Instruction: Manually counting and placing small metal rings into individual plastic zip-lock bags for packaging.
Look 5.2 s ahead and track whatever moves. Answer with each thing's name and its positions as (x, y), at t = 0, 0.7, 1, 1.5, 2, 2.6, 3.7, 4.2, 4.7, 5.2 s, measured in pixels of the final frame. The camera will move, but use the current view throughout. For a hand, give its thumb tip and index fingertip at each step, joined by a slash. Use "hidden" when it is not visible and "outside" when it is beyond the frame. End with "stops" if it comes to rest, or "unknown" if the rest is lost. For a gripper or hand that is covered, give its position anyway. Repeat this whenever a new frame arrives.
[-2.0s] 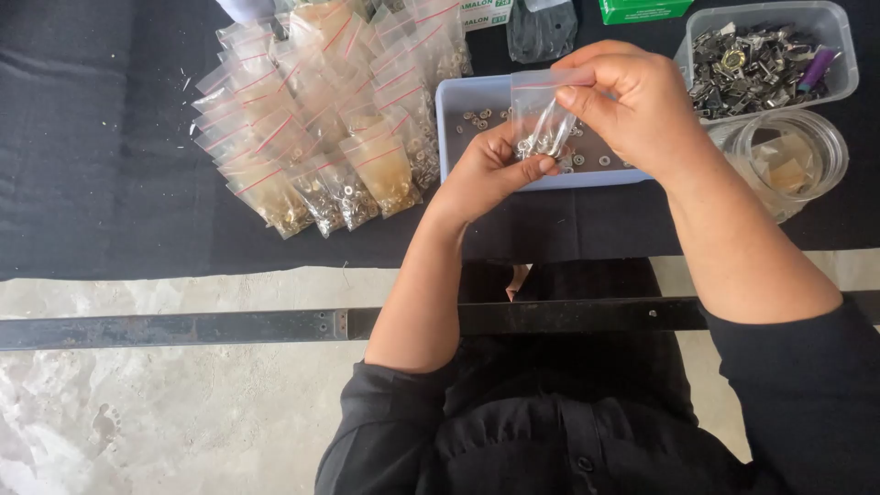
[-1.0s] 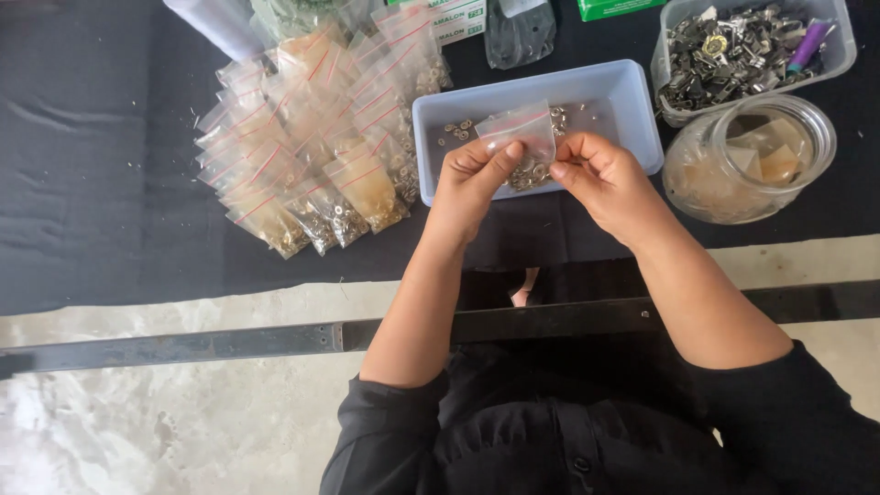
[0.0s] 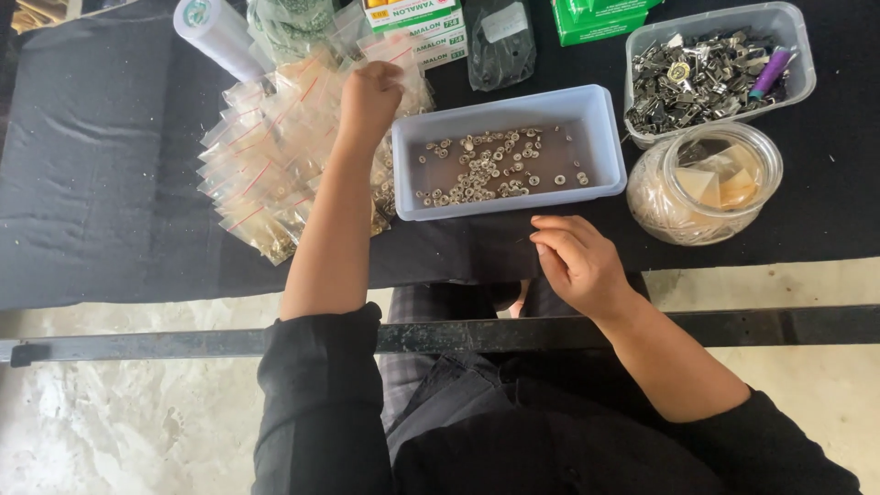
small zip-lock bag of metal rings: (401, 71) (409, 97) stops
small clear zip-lock bag: hidden hidden hidden (717, 174) (760, 93) (456, 185) (478, 188) (498, 219) (453, 231) (379, 158)
left hand: (391, 91)/(402, 76) (404, 133)/(386, 103) (401, 148)/(391, 117) (409, 154)/(403, 125) (441, 178)/(451, 157) (455, 176)/(464, 160) (486, 194)/(482, 174) (511, 235)/(514, 199) (469, 234)/(485, 210) (369, 155)/(364, 120)
right hand: (542, 239)/(534, 236) (703, 166)/(692, 152) (693, 201)/(669, 163) (726, 169)/(738, 178) (813, 114)/(817, 106) (499, 202)/(490, 173) (488, 198)/(476, 182) (500, 234)/(505, 234) (483, 222)/(464, 214) (502, 158)/(499, 148)

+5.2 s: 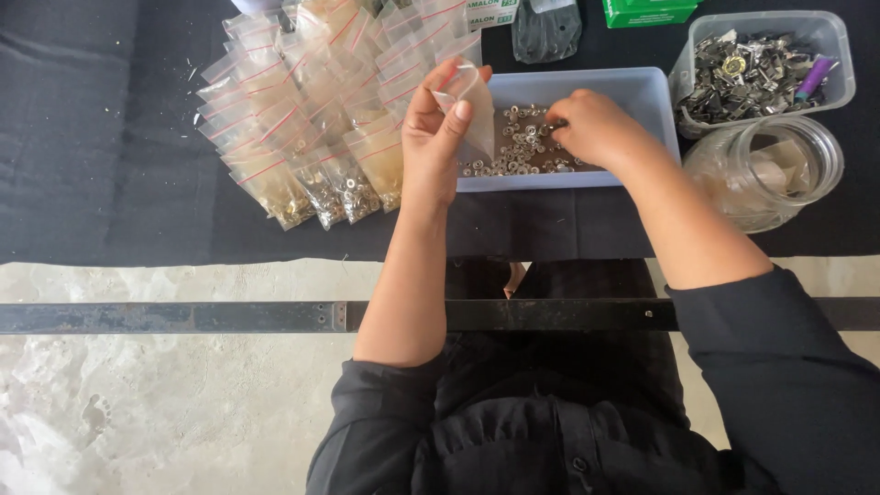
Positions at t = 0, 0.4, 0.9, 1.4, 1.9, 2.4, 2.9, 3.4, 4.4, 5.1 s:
small clear zip-lock bag: (470, 110) (449, 102) (468, 108) (478, 114) (487, 117) (499, 115) (517, 126) stops
handful of small metal rings: hidden hidden hidden hidden hidden (555, 155) (563, 131) (568, 116) (564, 95) (552, 83)
left hand: (466, 104)/(457, 65) (435, 97)/(421, 59) (470, 106)/(454, 66) (483, 109)/(467, 70) (498, 118)/(484, 77) (514, 126)/(498, 79) (536, 144)/(521, 99) (535, 147)/(525, 104) (542, 141)/(520, 106) (542, 140)/(518, 106)
right hand: (555, 133)/(548, 123) (500, 141)/(482, 147) (551, 125)/(537, 124) (518, 173)/(517, 169) (544, 173)/(577, 153) (565, 166)/(553, 165) (560, 127)/(568, 114) (569, 111)/(566, 96) (549, 95)/(540, 88) (546, 99)/(531, 79)

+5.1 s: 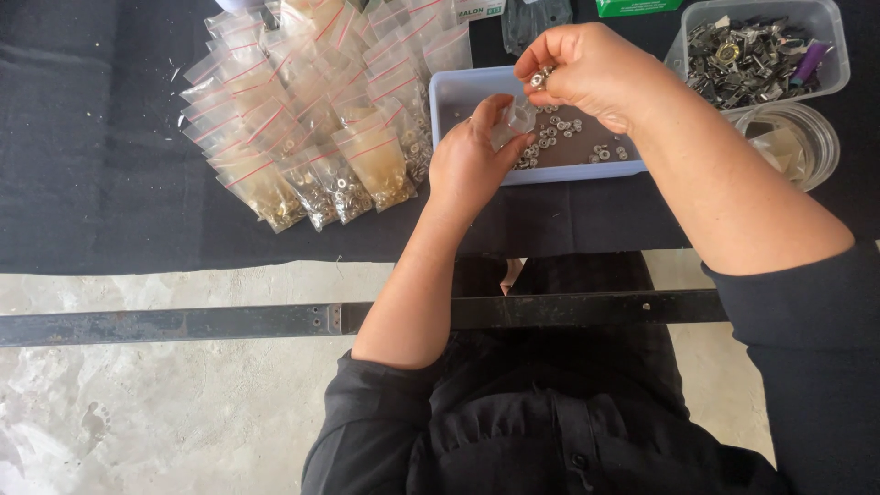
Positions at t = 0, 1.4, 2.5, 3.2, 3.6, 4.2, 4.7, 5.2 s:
small clear zip-lock bag: (513, 122) (510, 122) (494, 108) (486, 103) (492, 108) (493, 107) (508, 116) (515, 123)
handful of small metal rings: hidden hidden hidden hidden hidden (554, 145) (576, 112) (567, 77)
left hand: (532, 136)/(507, 103) (533, 135)/(505, 103) (513, 116)/(488, 83) (506, 114)/(476, 80) (514, 119)/(485, 81) (512, 120)/(486, 84) (527, 133)/(503, 94) (531, 139)/(510, 102)
right hand: (535, 94)/(519, 75) (526, 60)/(495, 36) (565, 111)/(533, 96) (521, 166)/(522, 170) (538, 169)/(547, 139) (560, 154)/(546, 156) (575, 97)/(559, 91) (562, 87)/(547, 79)

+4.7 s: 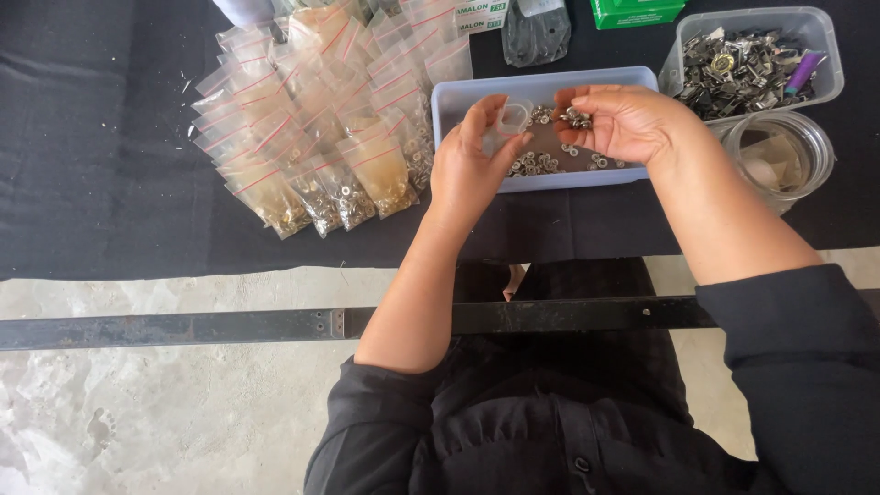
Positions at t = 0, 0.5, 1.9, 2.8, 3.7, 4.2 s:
handful of small metal rings: (575, 120) (564, 86) (548, 96) (536, 104) (525, 108) hidden
right hand: (573, 105)/(558, 99) (559, 95)/(544, 88) (553, 108)/(526, 98) (538, 106)/(519, 97) (531, 108)/(517, 103) (522, 72)/(496, 56)

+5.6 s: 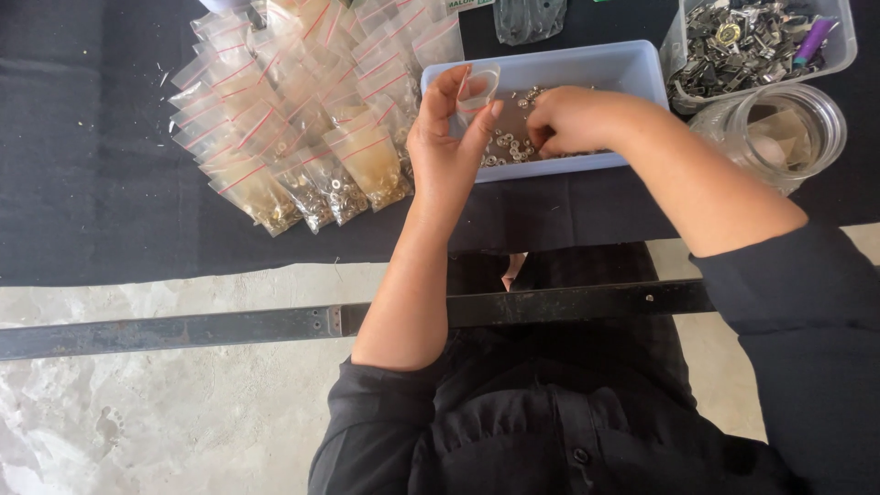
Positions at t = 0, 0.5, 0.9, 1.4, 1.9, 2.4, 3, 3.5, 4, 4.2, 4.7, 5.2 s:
small clear zip-lock bag: (477, 94) (480, 96) (492, 103) (512, 116) (512, 116) (511, 114) (511, 116) (484, 111) (532, 109) (542, 112) (571, 162) outside
handful of small metal rings: hidden (553, 139) (566, 124) (565, 89) (538, 75) (536, 87) (526, 90) hidden hidden hidden hidden hidden
left hand: (495, 107)/(468, 74) (498, 110)/(473, 76) (510, 117)/(483, 79) (526, 135)/(504, 96) (529, 134)/(505, 95) (528, 132)/(503, 94) (529, 131)/(503, 94) (464, 97)/(480, 57) (534, 142)/(538, 88) (539, 142)/(556, 122) (588, 177)/(595, 133) outside
right hand: (544, 155)/(548, 156) (550, 157)/(550, 149) (565, 129)/(558, 120) (570, 88)/(562, 75) (530, 83)/(527, 68) (533, 94)/(522, 78) (528, 87)/(518, 79) (545, 76)/(534, 56) (537, 90)/(547, 81) (559, 82)/(554, 64) (599, 152)/(604, 143) (629, 226)/(628, 200)

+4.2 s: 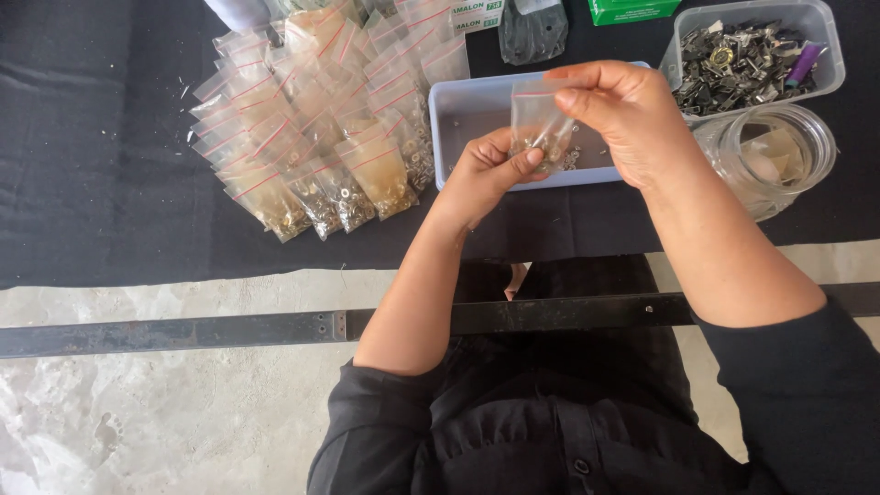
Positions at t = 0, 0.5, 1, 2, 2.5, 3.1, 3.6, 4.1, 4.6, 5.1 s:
small clear zip-lock bag: (543, 127) (573, 174) (461, 1) (457, 37) stops
small empty zip-lock bag: hidden hidden hidden hidden hidden hidden hidden (831, 115) (601, 144) (562, 166)
left hand: (539, 153)/(556, 135) (585, 188)/(593, 145) outside (454, 12)/(451, 26) (486, 14)/outside (490, 116)/(495, 81) (493, 124)/(502, 91) (505, 129)/(514, 98) (578, 171)/(586, 130) (561, 162)/(543, 162)
right hand: (559, 98)/(554, 81) (597, 164)/(602, 156) (627, 236)/(626, 212) (615, 244)/(613, 221) (619, 242)/(612, 225) (778, 166)/(802, 167) (766, 154)/(745, 150) (876, 93)/(873, 91) (636, 143)/(616, 148) (657, 163)/(652, 149)

